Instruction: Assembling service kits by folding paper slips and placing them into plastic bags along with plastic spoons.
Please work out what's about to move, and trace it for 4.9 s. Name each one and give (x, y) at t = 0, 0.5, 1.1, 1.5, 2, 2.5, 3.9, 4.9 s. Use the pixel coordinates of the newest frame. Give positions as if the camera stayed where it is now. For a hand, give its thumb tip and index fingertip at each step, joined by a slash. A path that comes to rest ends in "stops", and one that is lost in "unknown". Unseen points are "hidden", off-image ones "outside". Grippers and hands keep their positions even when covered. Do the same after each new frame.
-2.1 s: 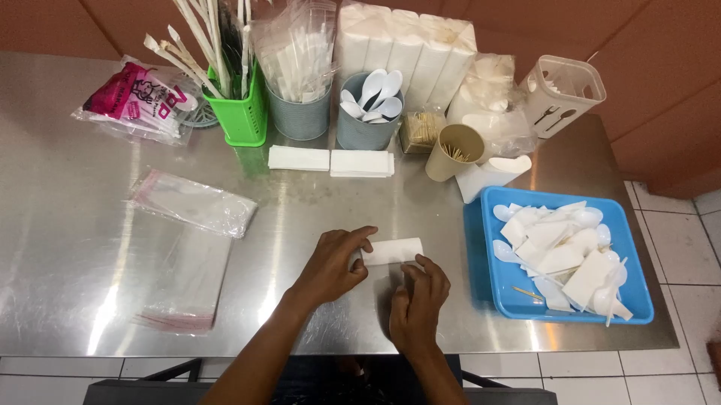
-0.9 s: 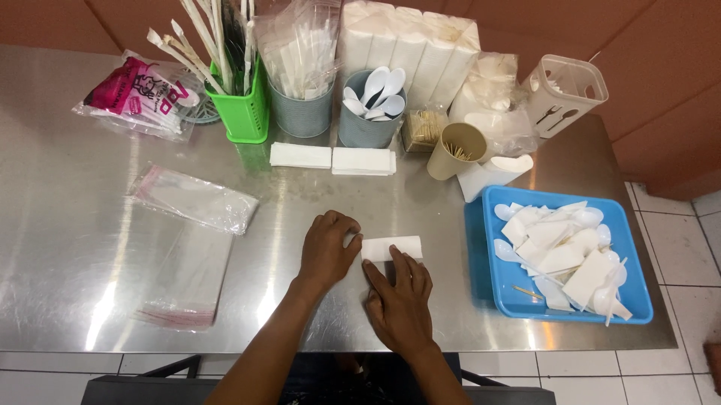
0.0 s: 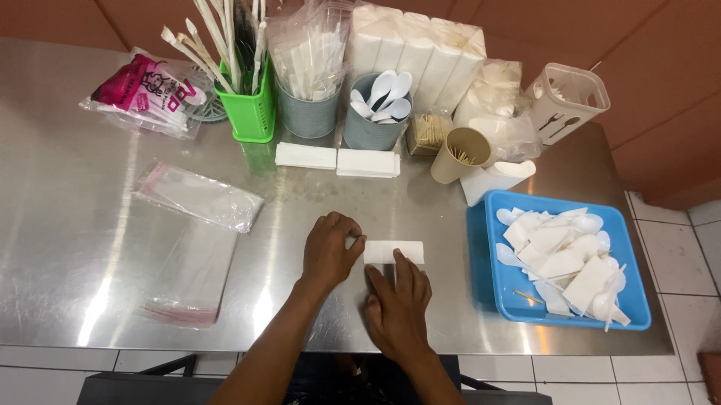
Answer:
left hand: (361, 238)/(358, 237) (361, 239)/(358, 238) (365, 247)/(359, 236) (362, 242)/(359, 236) (352, 263)/(364, 243) (362, 274)/(373, 252) (355, 277)/(372, 254) (354, 274)/(356, 229)
right hand: (376, 300)/(370, 270) (374, 300)/(366, 268) (376, 297)/(372, 264) (371, 291)/(367, 255) (380, 291)/(379, 254) (361, 266)/(370, 233) (379, 264)/(391, 230) (375, 262)/(389, 229)

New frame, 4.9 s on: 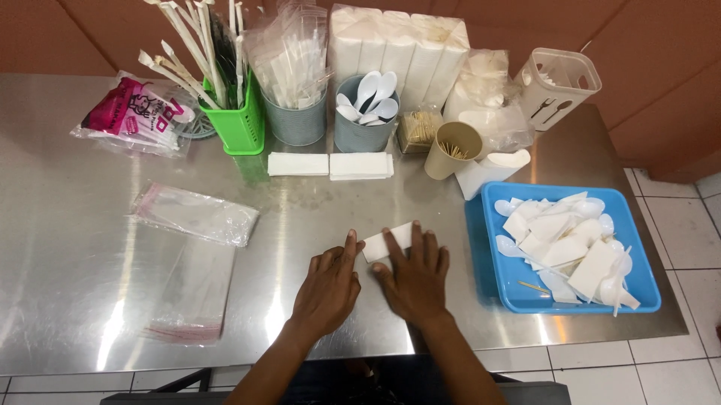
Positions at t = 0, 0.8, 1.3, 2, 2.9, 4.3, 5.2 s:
clear plastic bag: (196, 286) (196, 286) (196, 286) (196, 286) (194, 287) (180, 290) (152, 290)
left hand: (354, 277)/(352, 233) (353, 280)/(369, 248) (356, 280)/(368, 256) (350, 274)/(361, 259) (168, 308)/(151, 313) (145, 315)/(122, 298) (139, 317)/(135, 292)
right hand: (374, 264)/(386, 229) (385, 261)/(398, 227) (408, 253)/(425, 220) (417, 249)/(433, 226) (417, 251)/(427, 230) stops

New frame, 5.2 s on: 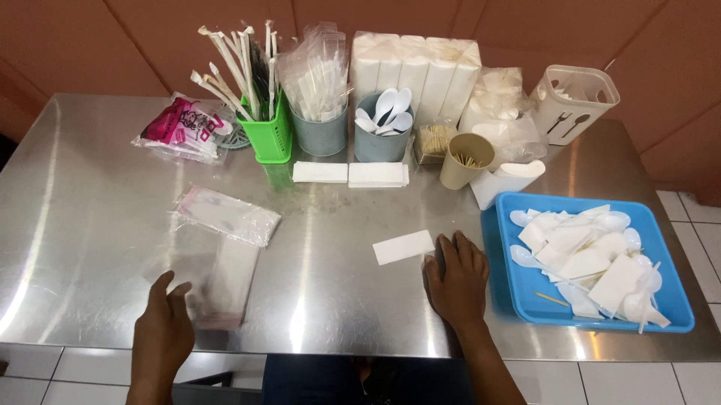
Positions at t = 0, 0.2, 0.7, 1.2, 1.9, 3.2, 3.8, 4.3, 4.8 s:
clear plastic bag: (187, 276) (166, 277) (254, 274) (359, 274) (345, 266) (362, 267) stops
left hand: (174, 298)/(173, 277) (160, 303)/(145, 276) (291, 279)/(277, 248) (365, 279)/(349, 245) (373, 272)/(373, 269) (380, 275)/(374, 269) (316, 246)/(327, 239) (358, 261)/(362, 266) (349, 253)/(353, 261)
right hand: (430, 258)/(441, 237) (432, 259)/(441, 238) (454, 258)/(453, 244) (388, 284)/(387, 287) (394, 283)/(385, 275) (385, 284)/(384, 271) (391, 285)/(391, 285) (389, 282)/(388, 277) (419, 260)/(410, 251)

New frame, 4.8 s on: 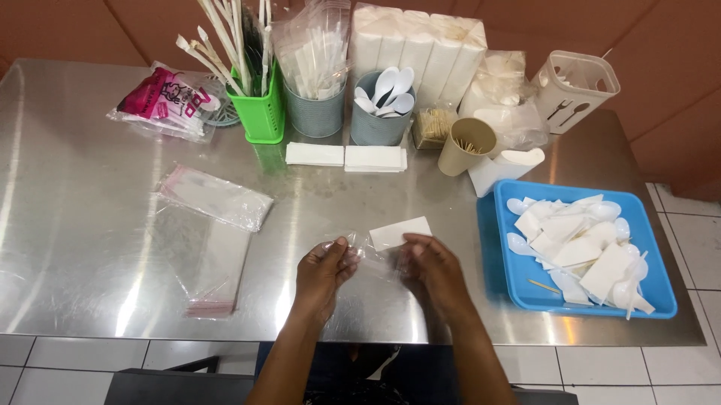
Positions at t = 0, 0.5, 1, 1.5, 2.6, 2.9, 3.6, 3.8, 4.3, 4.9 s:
folded white paper slip: (400, 233) (400, 233) (401, 232) (401, 232) (401, 232) (402, 232) (410, 235) (410, 239) (434, 250) (400, 259)
clear plastic bag: (358, 253) (355, 251) (351, 247) stops
right hand: (416, 247)/(406, 237) (413, 229)/(416, 217) (410, 266)/(407, 250) (377, 263)/(387, 231) (416, 253)/(411, 222) (439, 228)/(434, 217) (424, 231)/(432, 220) (423, 235)/(435, 218) (456, 259)/(459, 249) (419, 259)/(416, 252)

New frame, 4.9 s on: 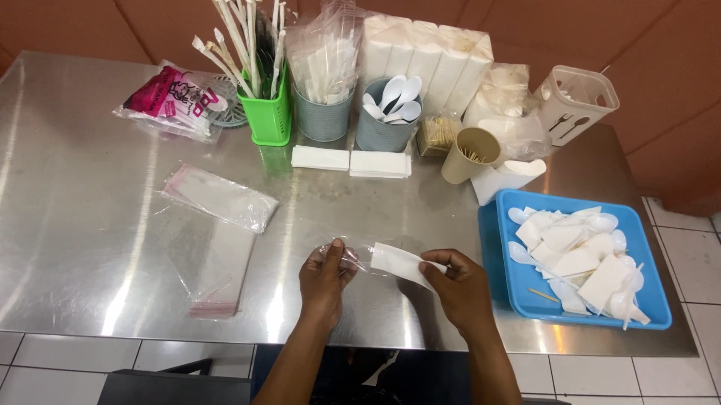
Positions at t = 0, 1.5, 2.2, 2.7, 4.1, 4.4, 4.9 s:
folded white paper slip: (404, 264) (357, 257) (350, 257) (348, 256) (345, 253) stops
white plastic spoon: (534, 264) (534, 264) (534, 264) (534, 264) (531, 262) (436, 282) (388, 271)
right hand: (423, 265)/(420, 258) (388, 264)/(395, 238) (373, 266)/(382, 247) (537, 270)/(537, 261) (561, 289)/(563, 288) (466, 300)/(459, 300) (417, 285)/(413, 287)

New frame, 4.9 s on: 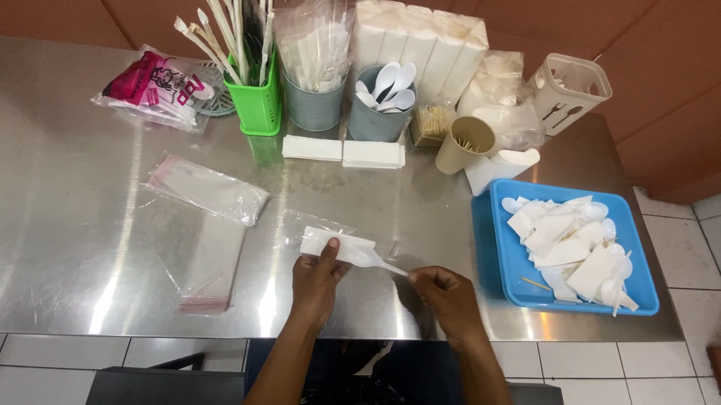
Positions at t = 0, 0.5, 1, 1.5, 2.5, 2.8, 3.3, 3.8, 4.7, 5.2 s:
folded white paper slip: (337, 245) (337, 253) (365, 255) (380, 303) (380, 292) (385, 265) (368, 230) (368, 233) stops
clear plastic bag: (339, 242) (337, 252) (360, 254) (380, 303) (379, 293) (385, 267) (366, 234) stops
white plastic spoon: (383, 263) (387, 256) (412, 245) (399, 266) (378, 301) (381, 280) (366, 242) stops
wooden toothpick: (536, 283) (536, 283) (536, 283) (536, 283) (536, 283) (536, 283) (536, 283) (532, 279) (533, 280) (453, 196)
left hand: (335, 239)/(343, 249) (338, 250)/(341, 266) (335, 270)/(326, 259) (391, 269)/(407, 278) (378, 252)/(397, 260) (393, 275)/(399, 275) (377, 237)/(383, 237) stops
right hand: (412, 277)/(408, 279) (417, 257)/(413, 252) (440, 233)/(434, 235) (407, 239)/(406, 215) (388, 252)/(388, 258) (404, 229)/(399, 226) (539, 268)/(534, 262) (531, 292)/(535, 289) (536, 274)/(531, 271) (452, 201)/(458, 177)

